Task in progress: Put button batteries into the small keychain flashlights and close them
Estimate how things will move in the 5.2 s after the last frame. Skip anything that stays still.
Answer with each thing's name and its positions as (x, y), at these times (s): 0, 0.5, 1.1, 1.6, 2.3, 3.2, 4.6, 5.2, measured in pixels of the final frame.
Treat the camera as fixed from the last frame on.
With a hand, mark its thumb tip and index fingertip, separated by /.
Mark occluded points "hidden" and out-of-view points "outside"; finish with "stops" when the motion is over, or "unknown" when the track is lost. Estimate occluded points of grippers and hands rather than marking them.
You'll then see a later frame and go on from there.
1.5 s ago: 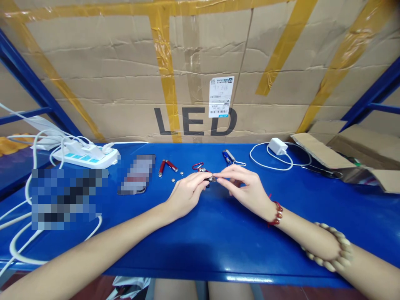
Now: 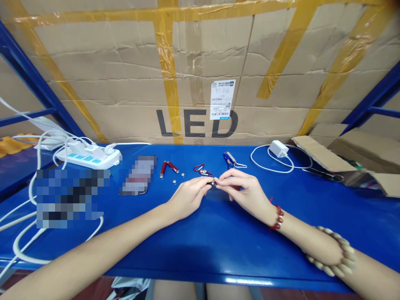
small dark keychain flashlight: (212, 183) (212, 184) (213, 184) (213, 184) (213, 187) (212, 181) (219, 188) (222, 188)
left hand: (209, 186)/(217, 181) (209, 186)/(217, 183) (210, 185)/(218, 183) (210, 185)/(218, 183) (210, 186)/(214, 190) (214, 184)/(217, 181) (214, 191)/(219, 184) (218, 193)/(222, 183)
right hand: (219, 186)/(214, 187) (219, 185)/(214, 188) (219, 185)/(216, 189) (217, 187)/(216, 189) (214, 190)/(215, 190) (214, 192)/(214, 183) (223, 203)/(222, 190) (224, 195)/(224, 190)

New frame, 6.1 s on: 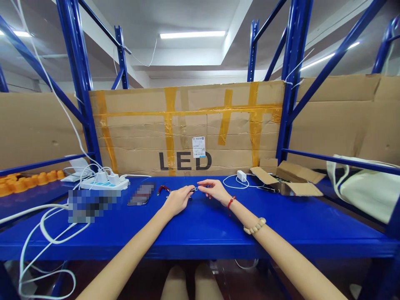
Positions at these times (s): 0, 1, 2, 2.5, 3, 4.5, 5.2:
right hand: (197, 188)/(196, 184) (195, 195)/(196, 193) (196, 192)/(199, 195) (195, 192)/(198, 195) (197, 190)/(195, 184) (196, 190)/(194, 188) (197, 190)/(194, 191)

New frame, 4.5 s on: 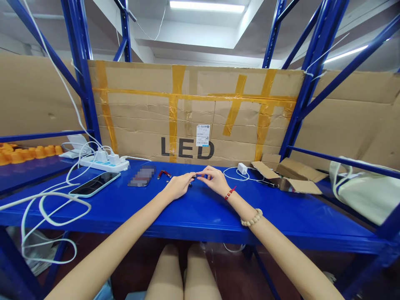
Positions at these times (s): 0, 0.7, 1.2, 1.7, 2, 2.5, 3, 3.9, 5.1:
right hand: (198, 177)/(196, 175) (199, 176)/(195, 177) (199, 175)/(196, 175) (198, 176)/(198, 177) (198, 178)/(199, 178) (197, 181)/(199, 181) (196, 182)/(202, 183) (196, 180)/(202, 183) (197, 176)/(201, 180)

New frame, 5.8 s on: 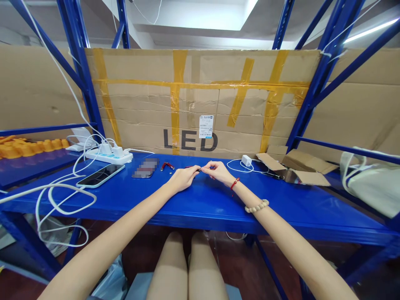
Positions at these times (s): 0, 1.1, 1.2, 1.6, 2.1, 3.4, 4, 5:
right hand: (201, 169)/(204, 171) (201, 169)/(203, 172) (201, 171)/(203, 174) (200, 172)/(204, 175) (199, 171)/(202, 173) (198, 168)/(199, 176) (200, 170)/(202, 174) (199, 176)/(207, 180)

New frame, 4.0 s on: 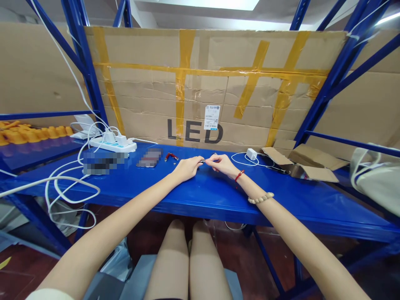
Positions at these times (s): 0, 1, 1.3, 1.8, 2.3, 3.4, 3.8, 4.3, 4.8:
right hand: (204, 161)/(206, 166) (203, 168)/(211, 172) (204, 167)/(212, 171) (204, 163)/(208, 167) (206, 161)/(205, 160) (206, 165)/(204, 163) (206, 166)/(207, 166) (206, 168)/(208, 167) (203, 165)/(207, 165)

